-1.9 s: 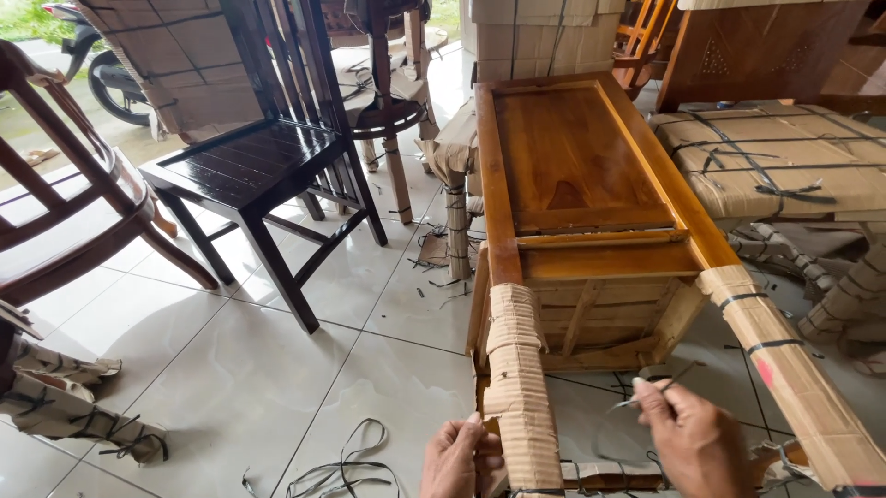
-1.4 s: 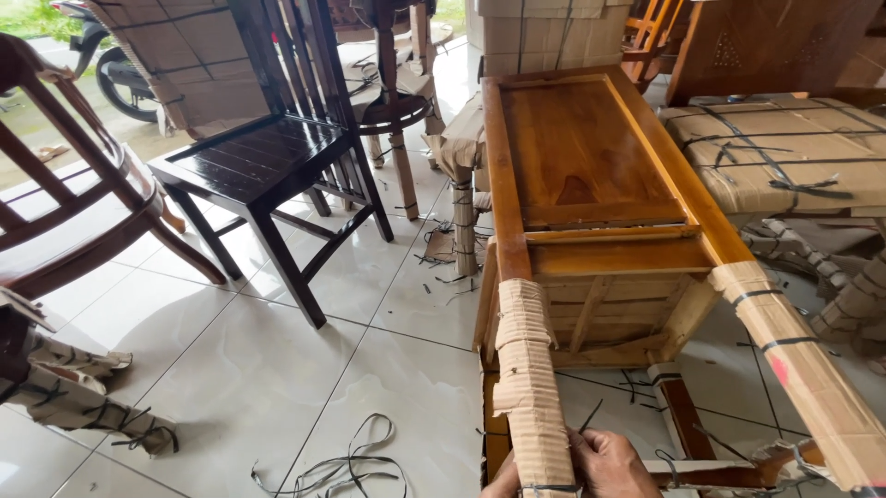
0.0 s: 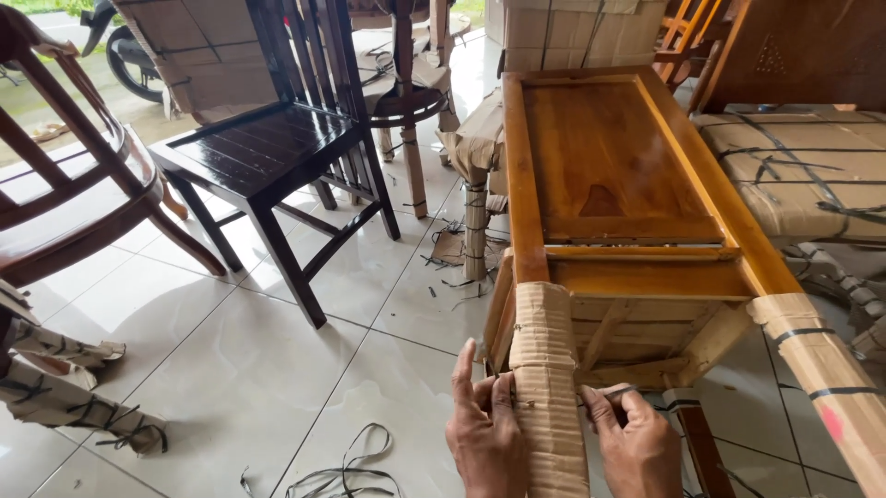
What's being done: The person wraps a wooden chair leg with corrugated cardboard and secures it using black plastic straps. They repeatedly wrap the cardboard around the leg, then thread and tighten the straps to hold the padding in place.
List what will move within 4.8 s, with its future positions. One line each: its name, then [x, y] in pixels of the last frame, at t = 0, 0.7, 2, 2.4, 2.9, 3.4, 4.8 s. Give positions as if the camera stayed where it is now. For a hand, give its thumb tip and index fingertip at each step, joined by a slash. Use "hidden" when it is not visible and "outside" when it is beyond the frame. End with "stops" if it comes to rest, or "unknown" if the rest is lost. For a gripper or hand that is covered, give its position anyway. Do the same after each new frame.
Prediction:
short black plastic strap: [581, 404] [561, 386] [552, 382] [553, 376] [544, 387] [535, 399] [574, 395]
left hand: [506, 381]/[476, 346] [540, 399]/[554, 394] [555, 392]/[563, 388] [551, 390]/[548, 396] [541, 393]/[535, 406] [539, 409]/[537, 406] [567, 402]/[559, 407]
right hand: [584, 391]/[589, 415] [556, 399]/[572, 407] [565, 385]/[563, 387] [573, 394]/[577, 401] [557, 404]/[542, 381] [563, 403]/[541, 386] [586, 394]/[602, 423]

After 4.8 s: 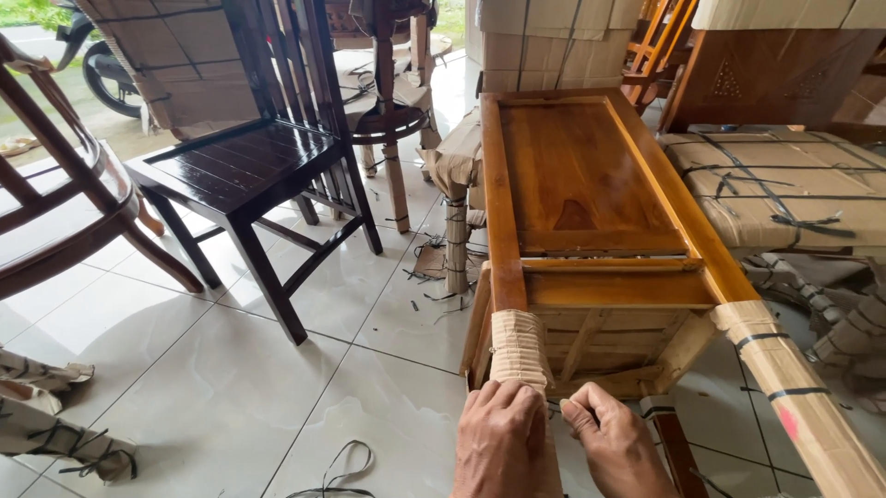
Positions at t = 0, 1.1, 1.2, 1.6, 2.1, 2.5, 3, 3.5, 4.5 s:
short black plastic strap: [552, 401] [559, 400] [561, 403] [563, 416] [559, 410] [557, 400] [549, 412] [542, 407] [554, 413]
left hand: [545, 407]/[537, 413] [550, 419]/[555, 418] [550, 418]/[552, 420] [550, 407]/[543, 410] [536, 407]/[544, 385] [537, 401]/[543, 384] [532, 414]/[522, 416] [531, 408]/[523, 411] [532, 400]/[524, 408]
right hand: [564, 400]/[580, 428] [564, 410]/[563, 431] [557, 409]/[550, 427] [572, 409]/[578, 439] [574, 402]/[574, 429] [571, 417]/[557, 391] [552, 419]/[550, 417] [544, 413]/[546, 412] [546, 417]/[539, 402]

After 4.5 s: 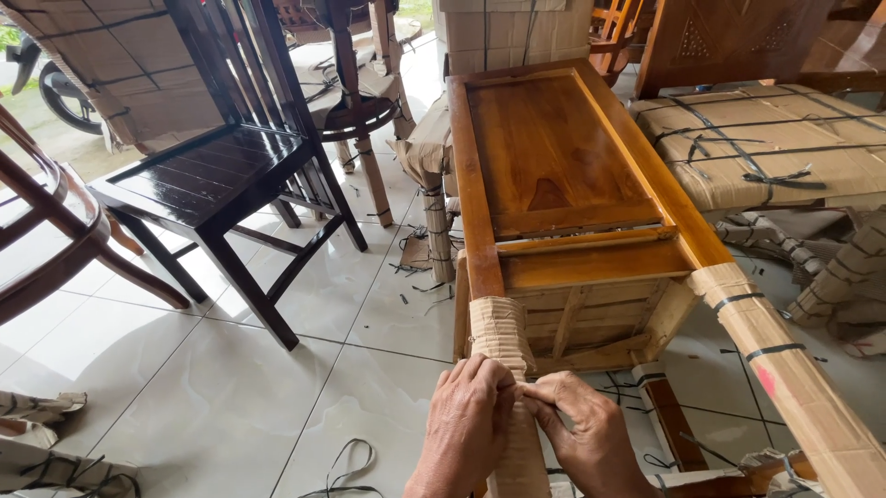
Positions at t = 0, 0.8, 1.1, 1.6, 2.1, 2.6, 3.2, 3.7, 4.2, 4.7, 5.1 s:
short black plastic strap: [533, 397] [526, 388] [520, 391] [528, 386] [518, 382] [522, 388] [517, 384] [513, 395] [522, 386] [510, 399] [516, 399]
left hand: [510, 387]/[503, 395] [511, 395]/[515, 384] [517, 397]/[522, 391] [518, 381]/[520, 384] [523, 389]/[530, 382] [512, 378]/[517, 378] [509, 374]/[506, 383] [501, 406]/[512, 394] [514, 377]/[516, 381] [494, 378]/[488, 366] [518, 402]/[509, 406]
right hand: [524, 402]/[517, 388] [535, 376]/[530, 387] [528, 384]/[529, 396] [540, 378]/[539, 388] [531, 375]/[519, 375] [531, 389]/[529, 387] [528, 392]/[522, 379] [525, 391]/[522, 403] [527, 398]/[528, 384] [525, 397]/[515, 403] [523, 388]/[518, 399]

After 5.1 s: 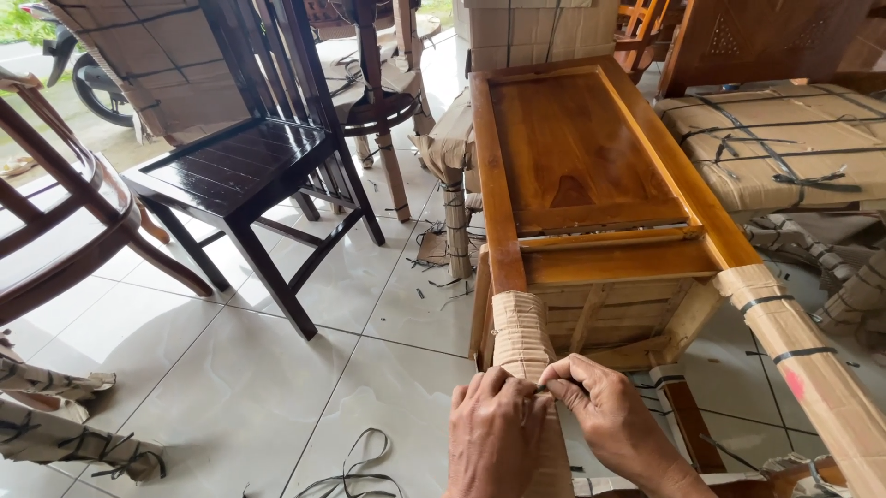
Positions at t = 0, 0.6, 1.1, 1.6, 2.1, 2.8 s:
short black plastic strap: [540, 390] [552, 390] [564, 381] stops
left hand: [543, 393]/[533, 397] [539, 394]/[530, 406] [562, 384]/[555, 391] [545, 379]/[550, 382] [549, 386]/[548, 390] [545, 365]/[549, 364]
right hand: [548, 380]/[542, 390] [556, 373]/[568, 402] [550, 398]/[546, 406] [574, 370]/[561, 387] [571, 374]/[564, 396] [582, 372]/[585, 398]

